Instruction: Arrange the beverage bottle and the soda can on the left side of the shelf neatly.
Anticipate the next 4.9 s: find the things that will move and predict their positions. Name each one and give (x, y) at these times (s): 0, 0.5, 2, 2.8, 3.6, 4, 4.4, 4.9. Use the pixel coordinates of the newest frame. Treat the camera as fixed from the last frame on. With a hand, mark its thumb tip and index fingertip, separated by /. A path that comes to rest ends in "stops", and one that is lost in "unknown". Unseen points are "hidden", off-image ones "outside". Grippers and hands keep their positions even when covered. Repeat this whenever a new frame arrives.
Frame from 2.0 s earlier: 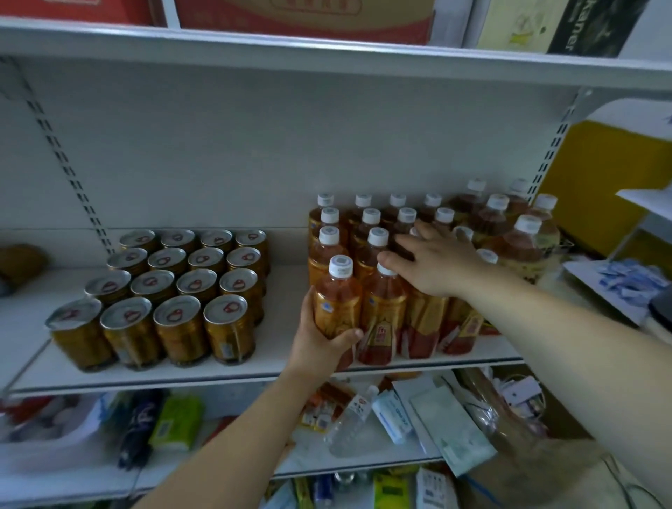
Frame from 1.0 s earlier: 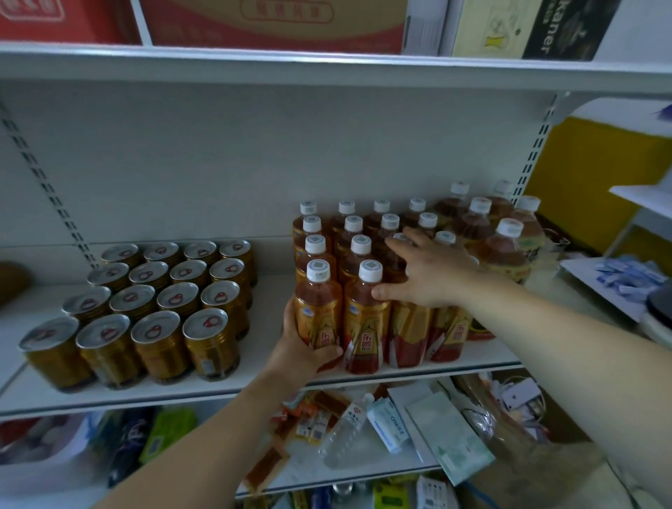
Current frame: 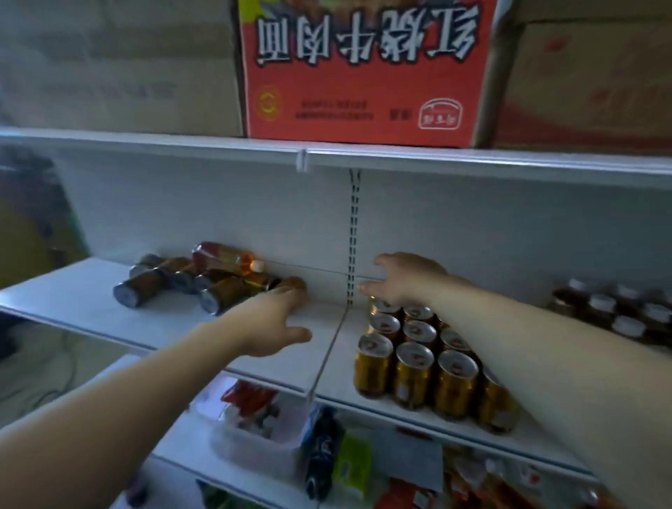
amber drink bottle with white cap: (225, 259) (233, 260) (240, 331) (311, 374) outside (670, 507) (593, 395) (527, 350)
gold soda can: (140, 288) (140, 288) (137, 291) (162, 302) (399, 428) (518, 388) (507, 336) (424, 297)
left hand: (314, 330)/(308, 288) (129, 315)/(127, 285) (133, 308)/(134, 283) (147, 290)/(177, 292) (402, 424)/(422, 399) (534, 396)/(529, 368) (522, 355)/(502, 320) (440, 310)/(421, 286)
right hand: (354, 285)/(374, 260) (194, 269)/(218, 256) (139, 274)/(165, 242) (206, 327)/(218, 323) outside (600, 450)/(664, 459) (575, 373)/(616, 357) (519, 341)/(546, 317)

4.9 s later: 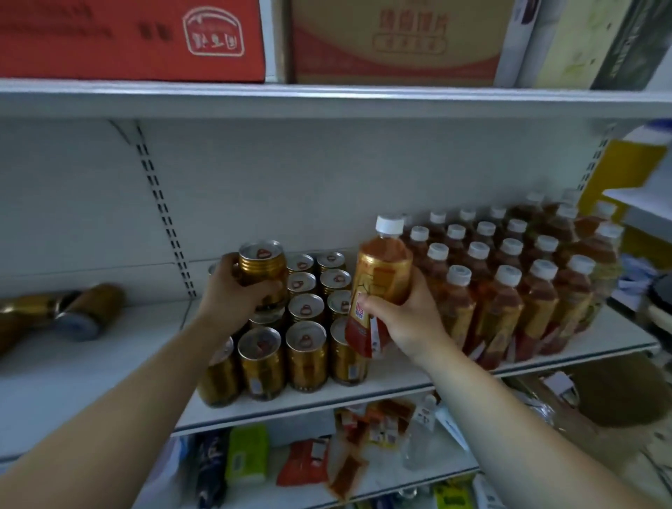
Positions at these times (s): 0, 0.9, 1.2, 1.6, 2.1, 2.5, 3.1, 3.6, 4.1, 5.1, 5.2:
amber drink bottle with white cap: (379, 288) (318, 260) (317, 258) (352, 230) (378, 226) (371, 248) (371, 259) (368, 257) (370, 257) hidden hidden
gold soda can: (262, 273) (224, 246) (225, 246) (217, 238) (218, 246) stops
left hand: (280, 285)/(257, 261) (233, 260)/(213, 237) (235, 256)/(197, 232) (261, 256)/(232, 224) (343, 292)/(314, 266) (341, 294)/(314, 265) (341, 294)/(314, 265) (340, 294)/(314, 264) (333, 289)/(313, 264) outside outside
right hand: (355, 299)/(376, 266) (292, 267)/(317, 240) (291, 260)/(323, 219) (330, 226)/(353, 185) (361, 215)/(380, 184) (355, 242)/(369, 201) (363, 254)/(371, 217) (369, 256)/(370, 219) (368, 259)/(370, 218) outside outside

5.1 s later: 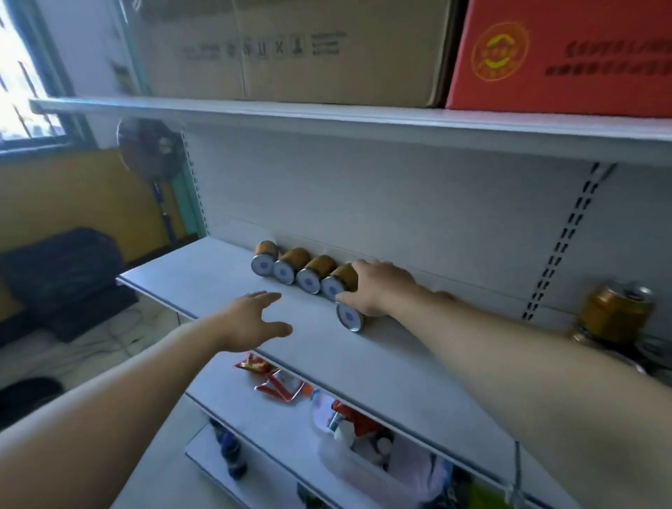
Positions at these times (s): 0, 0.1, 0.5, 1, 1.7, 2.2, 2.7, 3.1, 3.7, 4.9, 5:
gold soda can: (265, 257) (265, 257) (260, 247) (253, 257) (272, 271) (502, 420) outside outside outside outside outside
gold soda can: (291, 265) (291, 265) (286, 257) (270, 253) (307, 302) outside outside outside outside outside outside
left hand: (293, 325)/(281, 290) (282, 310)/(271, 279) (264, 265)/(258, 249) (263, 255)/(268, 241) (270, 279)/(295, 264) (534, 444)/(541, 398) outside outside outside (501, 338)/(472, 298) (445, 344)/(420, 297)
right hand: (336, 295)/(354, 271) (321, 288)/(340, 267) (287, 260)/(306, 252) (270, 263)/(283, 252) (326, 298)/(336, 301) outside outside outside outside (534, 299)/(552, 262) (471, 296)/(489, 263)

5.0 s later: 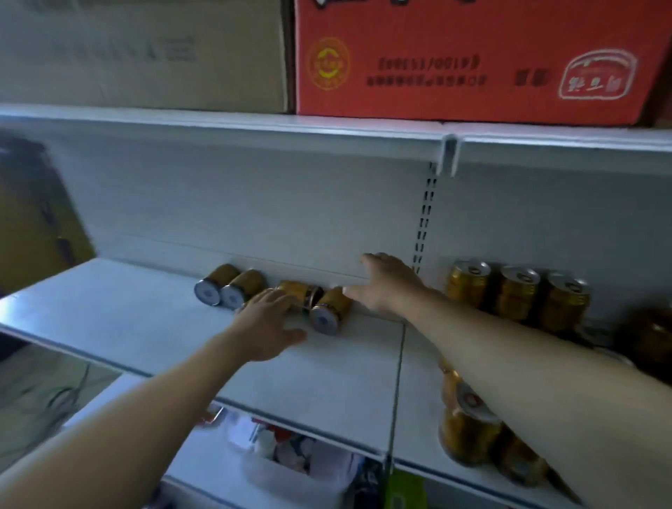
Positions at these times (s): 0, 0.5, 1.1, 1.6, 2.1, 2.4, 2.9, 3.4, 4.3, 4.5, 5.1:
gold soda can: (216, 284) (216, 284) (220, 277) (187, 298) (215, 319) (316, 405) (501, 424) (524, 331) (469, 305) (472, 307) (480, 309)
gold soda can: (262, 310) (262, 310) (258, 314) (213, 330) (252, 379) outside outside (666, 370) (605, 309) stops
left hand: (316, 334)/(302, 293) (197, 322)/(192, 289) (216, 281)/(221, 268) (170, 291)/(180, 289) (192, 321)/(214, 310) (309, 404)/(331, 368) (535, 464)/(519, 376) (556, 359)/(534, 313) (489, 322)/(472, 281) (490, 327)/(474, 284) (509, 327)/(456, 283)
right hand: (342, 286)/(362, 254) (239, 308)/(266, 291) (240, 301)/(270, 288) (208, 323)/(211, 328) (215, 352)/(284, 357) (344, 486)/(436, 482) outside (631, 365)/outside (587, 317)/(625, 283) (588, 317)/(621, 284) (572, 281)/(592, 245)

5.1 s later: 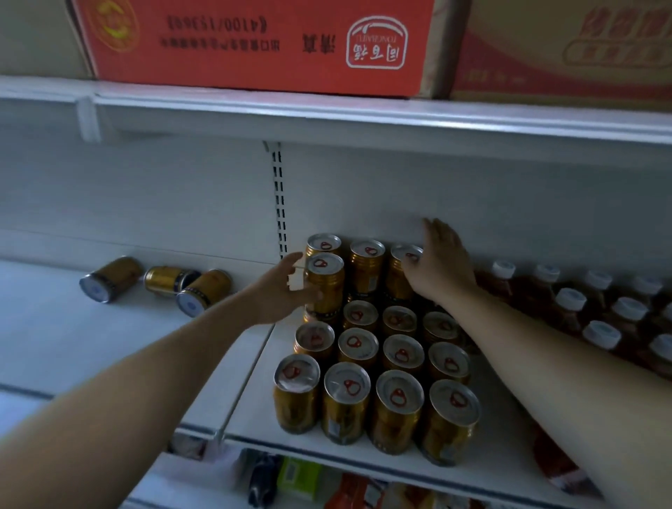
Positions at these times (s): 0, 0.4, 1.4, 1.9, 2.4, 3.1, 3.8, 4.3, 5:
gold soda can: (110, 278) (110, 278) (117, 269) (83, 274) outside outside (429, 335) (375, 278) (365, 286)
gold soda can: (170, 280) (170, 280) (163, 279) (98, 270) outside hidden (524, 358) (423, 293) (408, 292)
left hand: (333, 299)/(306, 259) (213, 309)/(212, 266) (120, 282)/(115, 264) (71, 280)/(90, 258) outside outside (441, 371)/(443, 298) (391, 301)/(372, 236) (372, 299)/(360, 244)
right hand: (404, 251)/(426, 216) (253, 257)/(282, 233) (153, 299)/(176, 264) (77, 285)/(115, 253) outside/(27, 358) unknown

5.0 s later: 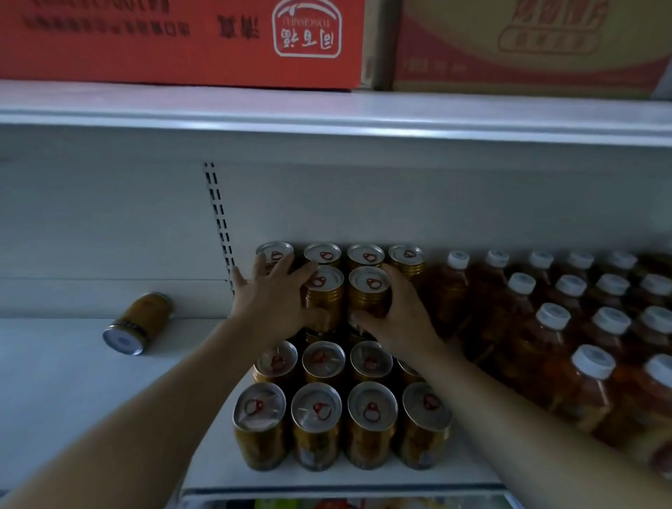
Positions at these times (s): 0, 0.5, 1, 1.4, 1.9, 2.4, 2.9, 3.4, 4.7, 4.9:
gold soda can: (138, 323) (138, 323) (138, 323) (138, 323) (134, 325) (135, 381) (330, 371) (416, 324) (416, 311) (416, 311)
left hand: (333, 308)/(314, 250) (310, 296)/(278, 244) (113, 387)/(95, 340) (73, 398)/(63, 363) (102, 383)/(90, 354) (138, 448)/(139, 396) (220, 435)/(210, 389) (235, 433)/(214, 391) (299, 430)/(271, 363) (300, 432)/(267, 359)
right hand: (347, 316)/(374, 265) (330, 291)/(349, 246) (150, 300)/(189, 255) (107, 338)/(159, 312) (113, 310)/(157, 311) (114, 387)/(176, 323) (309, 375)/(366, 315) (397, 329)/(445, 278) (369, 428)/(392, 361) (365, 430)/(390, 364)

